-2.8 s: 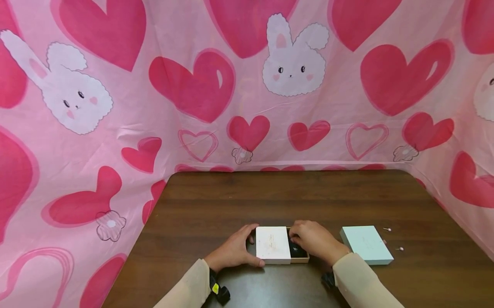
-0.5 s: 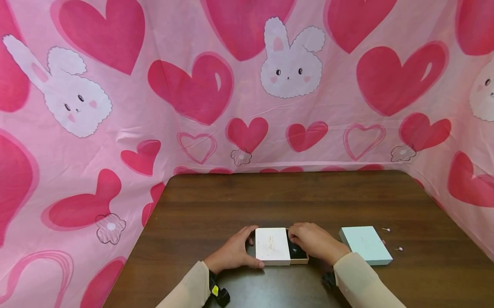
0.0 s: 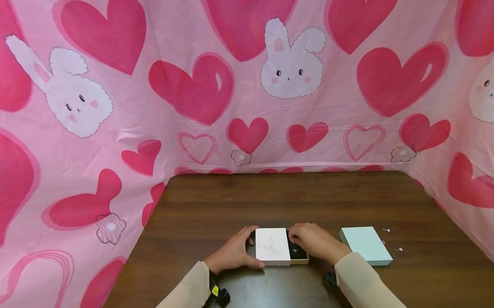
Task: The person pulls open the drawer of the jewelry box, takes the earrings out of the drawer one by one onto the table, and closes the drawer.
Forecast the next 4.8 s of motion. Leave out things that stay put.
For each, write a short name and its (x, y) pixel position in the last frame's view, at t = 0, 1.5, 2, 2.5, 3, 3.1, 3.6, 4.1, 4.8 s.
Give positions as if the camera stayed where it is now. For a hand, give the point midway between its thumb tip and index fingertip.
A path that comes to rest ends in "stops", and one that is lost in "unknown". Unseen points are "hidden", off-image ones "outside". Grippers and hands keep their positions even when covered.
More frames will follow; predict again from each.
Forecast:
right hand: (291, 245) (294, 246) (295, 246) (296, 244) (297, 244) (297, 244) (299, 243) (302, 242) (307, 240)

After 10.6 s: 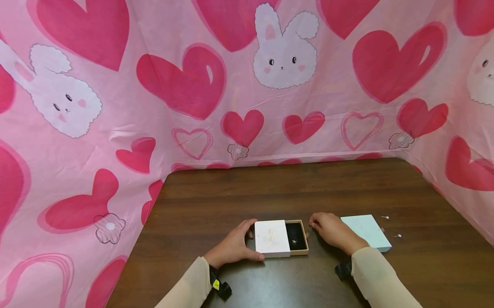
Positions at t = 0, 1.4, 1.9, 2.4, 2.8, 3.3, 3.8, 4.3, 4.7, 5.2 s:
right hand: (312, 229) (313, 229) (311, 229) (309, 230) (307, 234) (304, 235) (304, 237) (301, 238) (299, 239) (297, 241)

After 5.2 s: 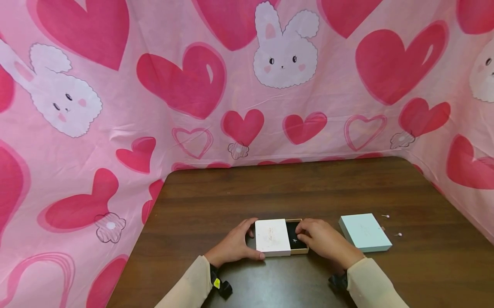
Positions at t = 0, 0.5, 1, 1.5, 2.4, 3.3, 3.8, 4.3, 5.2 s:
small silver earring: (294, 240) (294, 240) (294, 240) hidden hidden (296, 242) (299, 239) (300, 236) (307, 234)
right hand: (298, 239) (296, 242) (296, 244) (296, 246) (297, 247) (297, 247) (299, 241) (302, 238) (308, 236)

